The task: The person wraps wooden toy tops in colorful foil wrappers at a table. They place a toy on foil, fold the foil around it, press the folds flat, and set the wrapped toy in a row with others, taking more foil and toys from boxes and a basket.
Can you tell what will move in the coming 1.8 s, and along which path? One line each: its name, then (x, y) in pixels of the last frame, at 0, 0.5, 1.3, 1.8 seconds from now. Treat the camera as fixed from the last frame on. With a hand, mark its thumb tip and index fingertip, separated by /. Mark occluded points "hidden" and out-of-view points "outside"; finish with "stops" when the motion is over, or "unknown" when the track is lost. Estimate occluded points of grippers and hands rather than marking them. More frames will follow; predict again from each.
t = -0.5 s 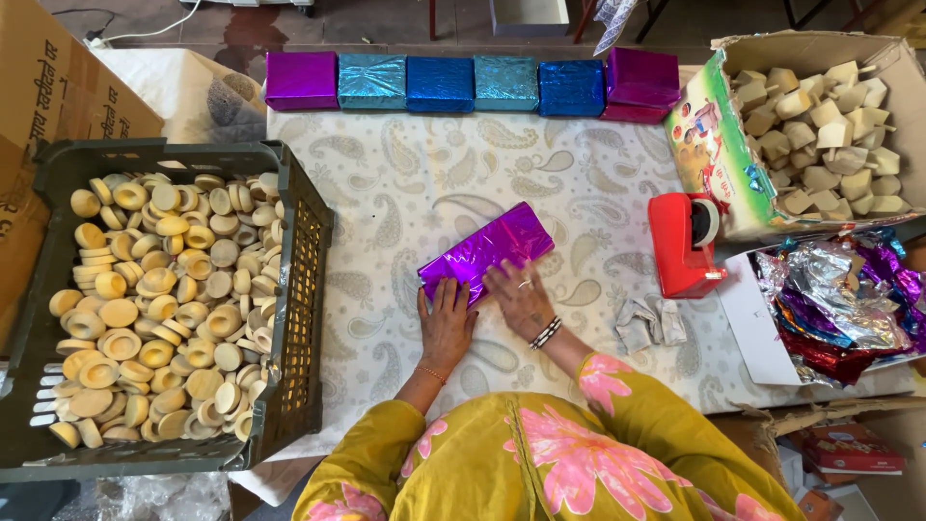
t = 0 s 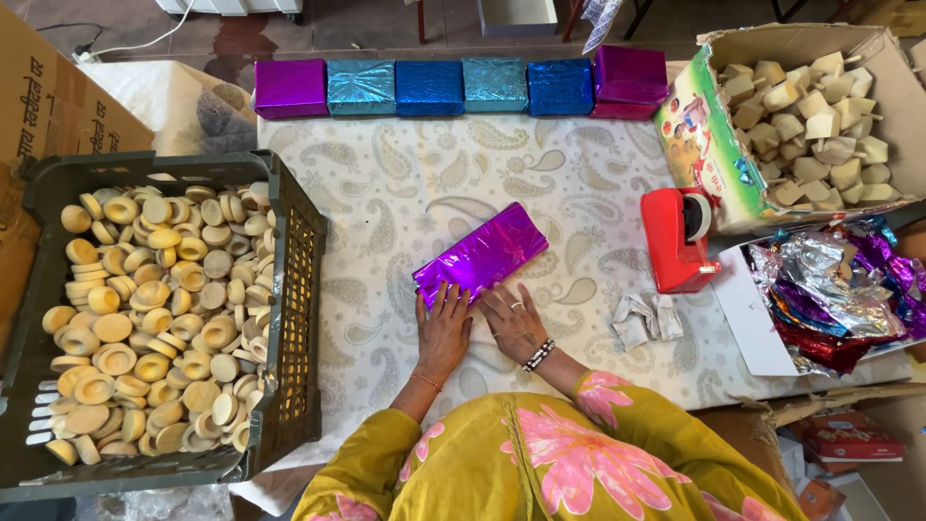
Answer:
right hand: (493, 323)/(477, 299) (628, 282)/(633, 273) (700, 256)/(705, 255) (700, 255)/(701, 257)

